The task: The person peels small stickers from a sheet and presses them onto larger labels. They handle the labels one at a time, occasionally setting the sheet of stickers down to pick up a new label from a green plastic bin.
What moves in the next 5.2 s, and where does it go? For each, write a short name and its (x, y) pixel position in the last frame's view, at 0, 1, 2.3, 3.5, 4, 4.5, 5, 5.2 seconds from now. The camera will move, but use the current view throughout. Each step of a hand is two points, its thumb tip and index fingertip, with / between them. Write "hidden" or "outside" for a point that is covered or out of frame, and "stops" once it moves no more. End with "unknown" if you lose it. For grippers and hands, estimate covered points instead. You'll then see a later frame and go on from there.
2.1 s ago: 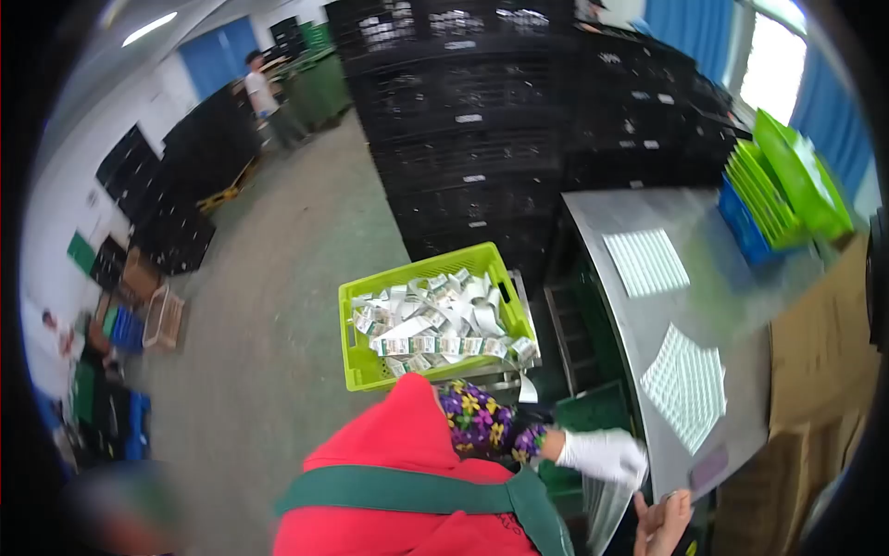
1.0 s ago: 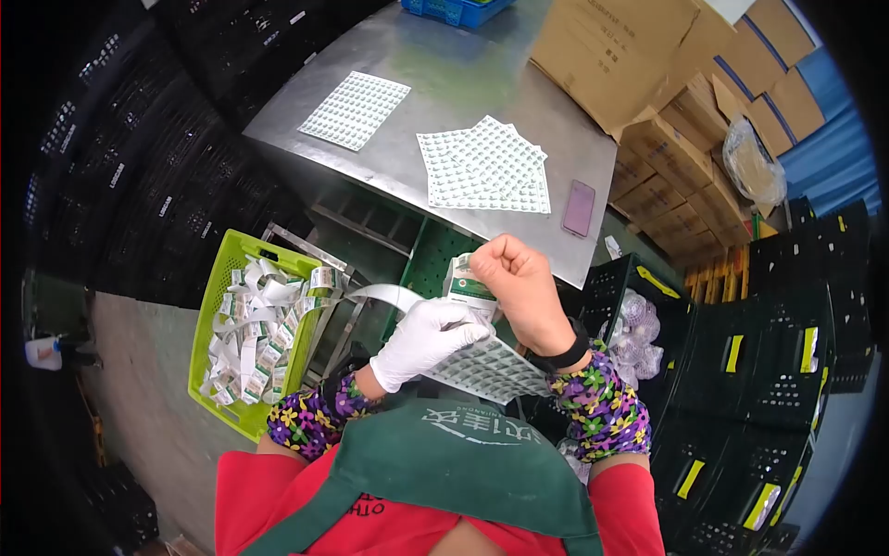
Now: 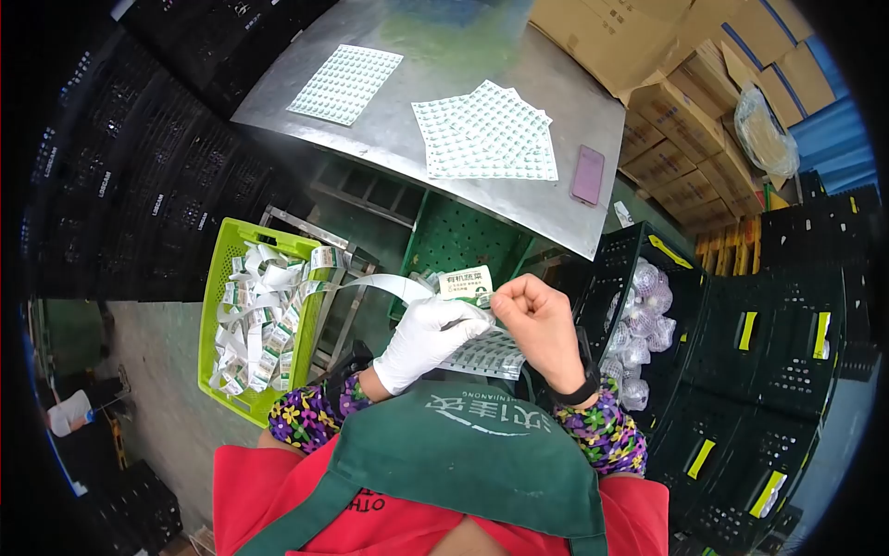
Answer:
sheet of small green stickers: (488, 354) (482, 353) (478, 346) (472, 331) (499, 370) (478, 360) (520, 360) (511, 359)
long strip of green and white labels: (465, 286) (469, 290) (447, 282) (433, 264) (502, 289) (470, 282) (488, 278) (475, 276)
left hand: (479, 329)/(480, 324) (485, 336)/(484, 328) (468, 323)/(472, 307) (442, 268)/(446, 270) (490, 352)/(491, 349) (483, 339)/(483, 326) (492, 358)/(490, 346) (487, 343)/(488, 339)
right hand: (493, 298)/(499, 304) (496, 292)/(497, 279) (523, 302)/(527, 287) (521, 312)/(516, 303) (531, 226)/(529, 233) (497, 285)/(503, 297) (505, 260)/(502, 267) (528, 248)/(521, 246)

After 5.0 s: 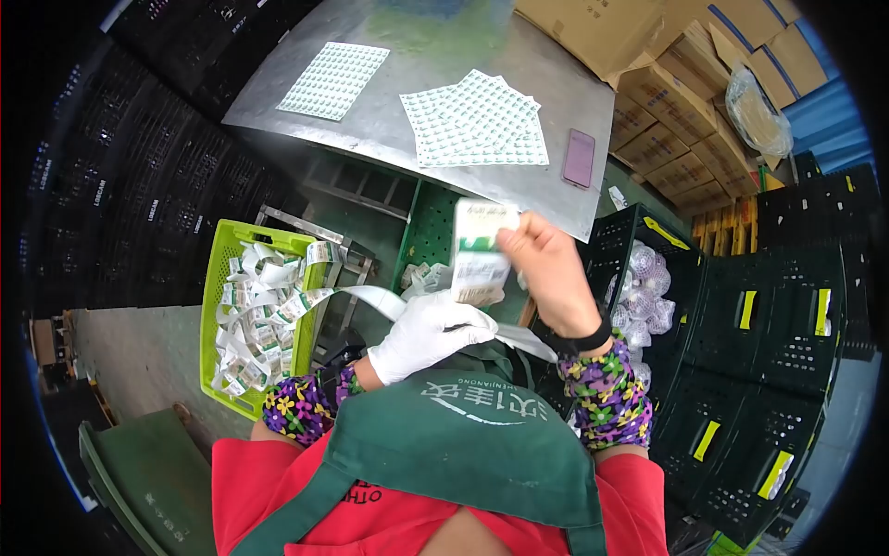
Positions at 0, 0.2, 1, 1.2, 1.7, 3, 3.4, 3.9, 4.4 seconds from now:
sheet of small green stickers: (517, 341) (508, 340) (508, 357) (493, 324) (486, 310) (461, 314) (476, 343) (467, 343) (489, 303)
long strip of green and white labels: (479, 259) (467, 257) (488, 257) (460, 282) (441, 262) (433, 254) (452, 267) (452, 274) (459, 270)
left hand: (488, 339)/(486, 328) (482, 325)/(483, 320) (488, 338)/(493, 333) (478, 323)/(480, 314) (465, 308)/(466, 290) (455, 273)/(456, 270) (469, 305)/(475, 300) (473, 322)/(470, 310) (477, 327)/(480, 310)
right hand: (495, 239)/(493, 246) (519, 227)/(512, 226) (511, 222)/(504, 222) (495, 264)/(495, 241) (504, 281)/(505, 252) (485, 285)/(490, 270) (491, 259)/(492, 263) (499, 247)/(502, 259) (495, 258)/(505, 263)

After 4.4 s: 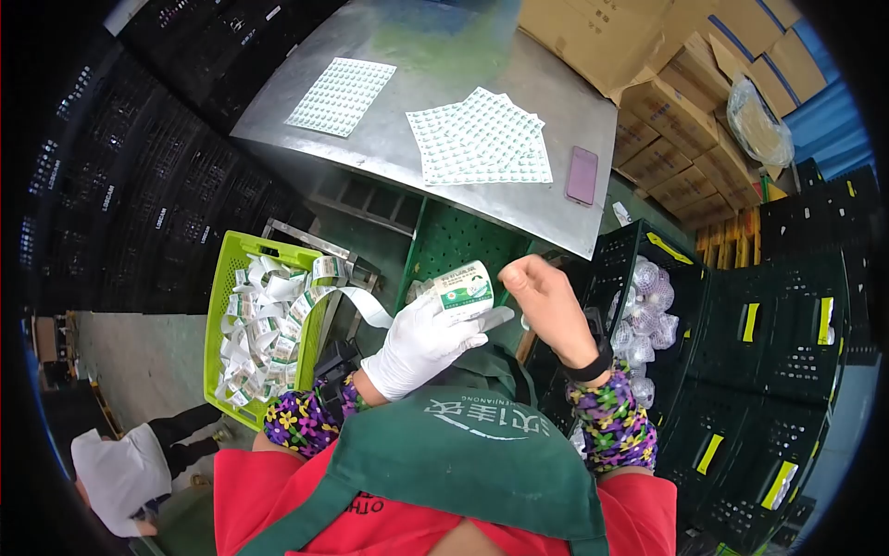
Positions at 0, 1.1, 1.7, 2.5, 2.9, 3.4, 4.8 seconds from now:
sheet of small green stickers: (492, 321) (493, 335) (484, 336) (472, 336) (475, 330) (496, 349) (479, 308)
long strip of green and white labels: (463, 288) (459, 299) (451, 298) (440, 277) (439, 272) (459, 282) (419, 255)
left hand: (480, 344)/(483, 328) (483, 351)/(488, 336) (481, 343)/(480, 327) (458, 301)/(459, 296) (457, 303)/(460, 300) (479, 342)/(478, 338) (410, 260)/(422, 264)
right hand: (498, 276)/(508, 282) (478, 285)/(477, 289) (476, 300)/(473, 281) (498, 307)/(505, 298) (500, 287)/(504, 293) (514, 249)/(515, 259) (552, 312)/(563, 282)

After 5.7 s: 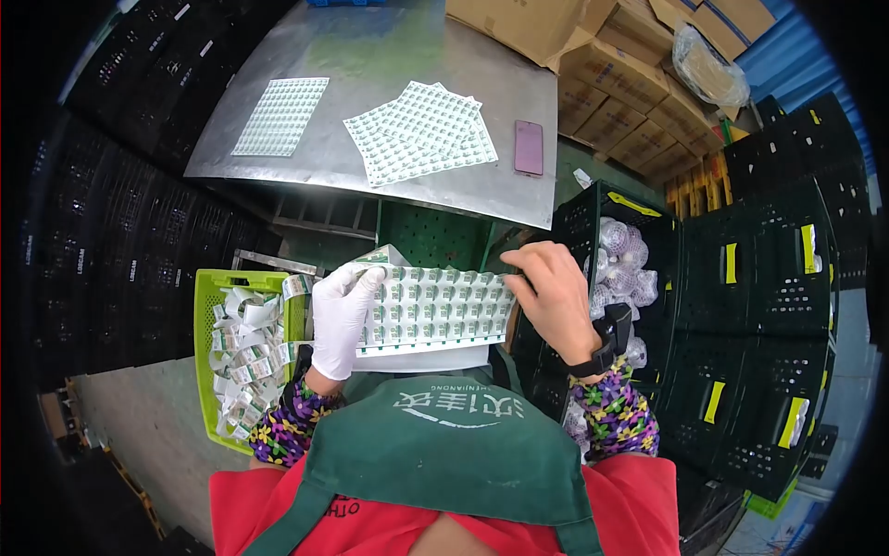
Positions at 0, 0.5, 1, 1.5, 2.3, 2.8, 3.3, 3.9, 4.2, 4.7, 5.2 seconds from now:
sheet of small green stickers: (433, 311) (456, 339) (452, 354) (453, 346) (458, 322) (432, 330) (425, 340) (458, 343) (441, 337) (423, 321) (421, 313)
long strip of green and white labels: (381, 259) (400, 273) (406, 292) (414, 270) (412, 272) (394, 278) (391, 279) (413, 257) (405, 281) (378, 272) (365, 268)
left hand: (378, 269)/(385, 271) (420, 313)/(424, 307) (424, 328)/(432, 318) (437, 334)/(440, 325) (441, 333)/(446, 319) (420, 316)/(422, 305) (419, 320)/(422, 313) (432, 331)/(438, 322) (430, 320)/(430, 313) (404, 304)/(406, 294) (383, 278)/(388, 273)
right hand: (513, 278)/(514, 262) (470, 257)/(469, 261) (416, 261)/(421, 269) (444, 224)/(445, 233) (420, 262)/(424, 274) (432, 276)/(428, 258) (421, 289)/(426, 270) (444, 216)/(440, 216) (440, 276)/(436, 261) (465, 291)/(471, 266) (473, 289)/(473, 275)

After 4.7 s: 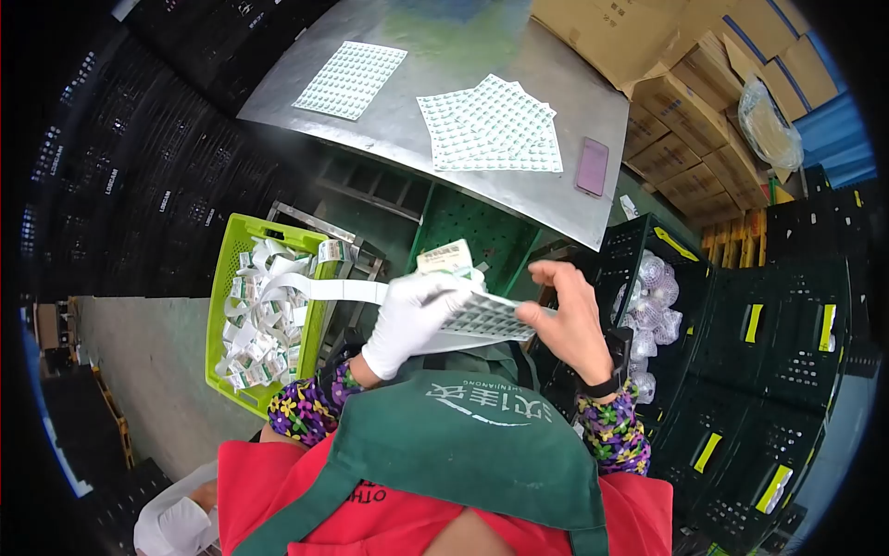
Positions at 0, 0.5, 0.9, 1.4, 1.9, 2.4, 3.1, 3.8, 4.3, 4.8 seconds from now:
sheet of small green stickers: (481, 318) (480, 310) (493, 321) (510, 361) (492, 350) (516, 361) (481, 316) (482, 324) (502, 357) (490, 338)
long strip of green and white labels: (446, 260) (433, 253) (451, 256) (510, 279) (474, 278) (504, 269) (445, 261) (451, 264) (483, 288) (479, 275)
left hand: (466, 298)/(470, 289) (451, 267)/(453, 263) (467, 290)/(467, 287) (494, 345)/(494, 342) (488, 326)/(488, 318) (495, 345)/(496, 341) (466, 295)/(472, 285) (468, 277)/(466, 280) (497, 335)/(502, 327) (486, 325)/(488, 309)
right hand: (527, 298)/(538, 275) (536, 298)/(541, 285) (552, 276)/(552, 280) (559, 209)/(553, 209) (492, 292)/(499, 293) (543, 236)/(537, 240) (522, 306)/(533, 285) (508, 295)/(512, 289) (513, 271)/(511, 274) (508, 279)/(513, 288)

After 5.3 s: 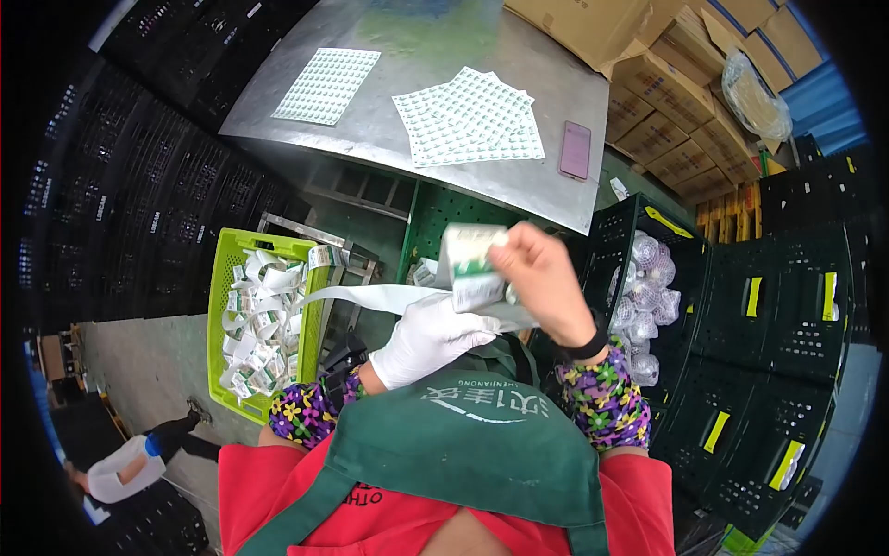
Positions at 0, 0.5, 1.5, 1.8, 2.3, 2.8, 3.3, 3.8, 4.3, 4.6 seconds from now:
sheet of small green stickers: (506, 318) (499, 313) (485, 303) (473, 315) (485, 333) (485, 339) (499, 343) (484, 337) (514, 341) (508, 344)
long strip of green and white labels: (474, 268) (449, 272) (443, 266) (431, 257) (449, 263) (453, 274) (468, 281) (456, 274) (481, 290) (483, 265)
left hand: (484, 336)/(490, 323) (478, 320)/(477, 306) (465, 303)/(468, 289) (444, 273)/(449, 272) (458, 286)/(461, 289) (471, 315)/(471, 309) (489, 333)/(488, 325) (474, 316)/(474, 313) (490, 345)/(492, 339) (488, 335)/(490, 329)
right hand: (488, 253)/(493, 260) (479, 274)/(485, 257) (501, 287)/(505, 266) (503, 297)/(510, 289) (500, 269)/(502, 270) (506, 248)/(505, 260) (484, 274)/(480, 278) (487, 278)/(493, 258) (482, 280)/(470, 278) (485, 279)/(472, 270)

